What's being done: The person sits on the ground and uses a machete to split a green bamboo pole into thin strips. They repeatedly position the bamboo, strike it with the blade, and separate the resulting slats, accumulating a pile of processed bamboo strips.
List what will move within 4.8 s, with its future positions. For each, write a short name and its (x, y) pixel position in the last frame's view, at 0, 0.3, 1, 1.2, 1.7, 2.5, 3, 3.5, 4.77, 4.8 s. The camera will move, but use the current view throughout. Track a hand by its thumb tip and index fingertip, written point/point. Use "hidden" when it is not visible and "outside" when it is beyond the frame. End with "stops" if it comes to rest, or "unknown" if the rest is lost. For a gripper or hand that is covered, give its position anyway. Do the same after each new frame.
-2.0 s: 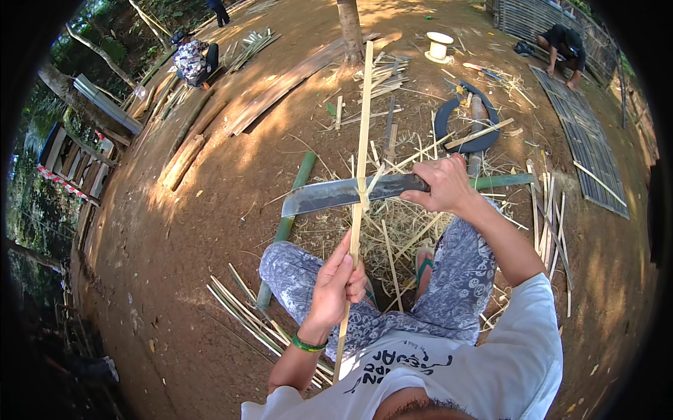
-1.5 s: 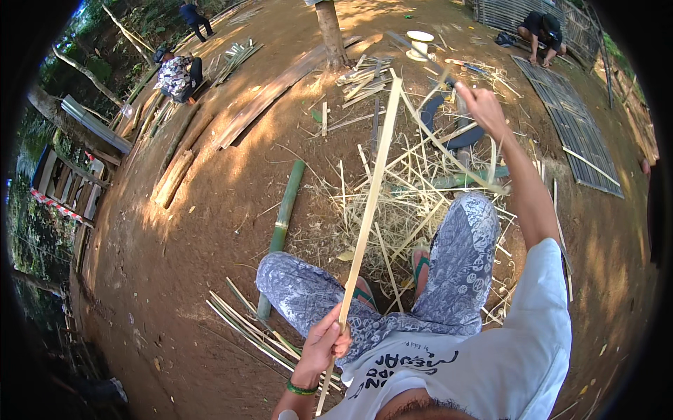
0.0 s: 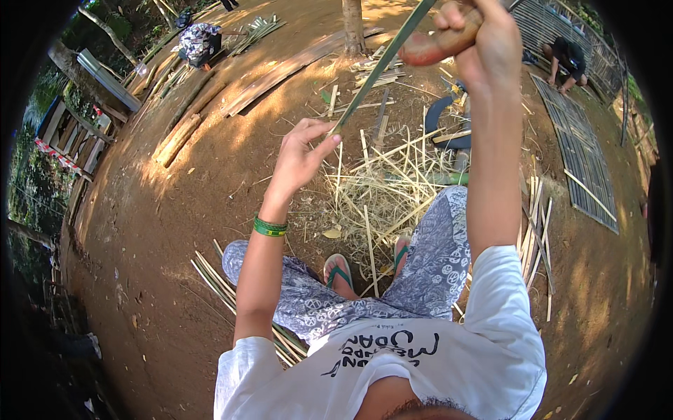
machete with wooden handle: (463, 26) (425, 85) (390, 148) (347, 180) (336, 210) (347, 222) (344, 224) (357, 219) (370, 211) (370, 211)
thin green-backed bamboo strip: (381, 65) (363, 133) (308, 193) (328, 221) (350, 255) (354, 264) (355, 263) (356, 262) (360, 257) (360, 257)
left hand: (332, 140)/(333, 120) (335, 130)/(323, 97) (292, 185)/(309, 186) (323, 224)/(332, 225) (351, 265)/(349, 252) (361, 277)/(353, 262) (363, 277)/(352, 262) (366, 276)/(355, 261) (372, 269)/(362, 257) (372, 269)/(362, 257)
right hand: outside (364, 123)/(362, 121) (406, 216)/(361, 193) (390, 237)/(351, 222) (379, 261)/(350, 248) (382, 267)/(359, 263) (381, 273)/(361, 261) (388, 269)/(363, 266) (397, 267)/(368, 260) (398, 267)/(368, 260)

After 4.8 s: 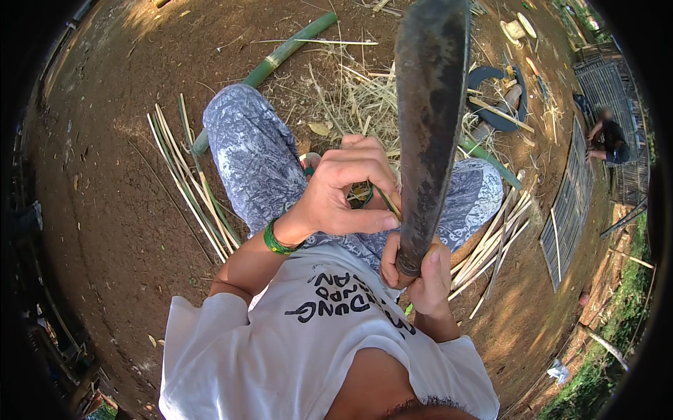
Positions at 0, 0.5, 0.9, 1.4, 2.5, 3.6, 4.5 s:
machete with wooden handle: (427, 152) (422, 152) (416, 152) (416, 152) (412, 147) (422, 134) (412, 123)
thin green-backed bamboo strip: (386, 202) (386, 201) (386, 201) (385, 203) (391, 204) (410, 179) (406, 172)
left hand: (395, 225)/(388, 204) (394, 225)/(386, 200) (393, 225)/(385, 200) (394, 226)/(385, 200) (398, 227)/(393, 202) (418, 201)/(421, 184) (416, 202)/(411, 174)
right hand: (437, 246)/(387, 205) (441, 247)/(393, 271) (439, 249)/(393, 272) (437, 248)/(392, 270) (442, 247)/(387, 228) (462, 211)/(413, 194) (449, 210)/(414, 185)

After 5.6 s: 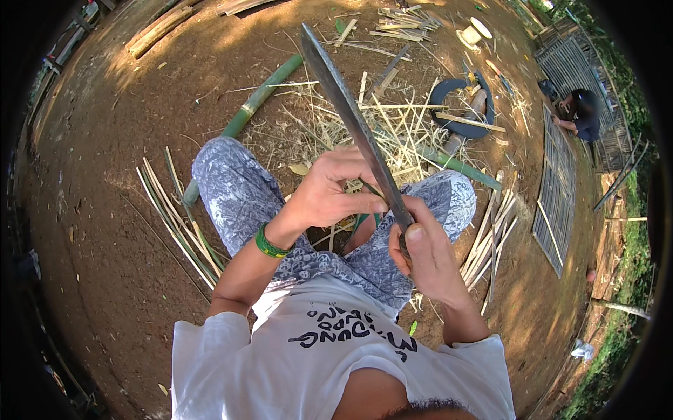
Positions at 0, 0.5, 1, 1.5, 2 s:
machete with wooden handle: (366, 147) (355, 152) (353, 152) (340, 145) (278, 153)
thin green-backed bamboo strip: (371, 190) (364, 195) (351, 198) (357, 196) hidden
left hand: (387, 218)/(379, 195) (376, 221)/(368, 194) (353, 209)/(335, 189) (362, 218)/(348, 178) (421, 285)/(400, 241)
right hand: (409, 224)/(385, 198) (400, 215)/(371, 200) (394, 230)/(363, 193) (376, 205)/(355, 180) (320, 228)/(319, 177)

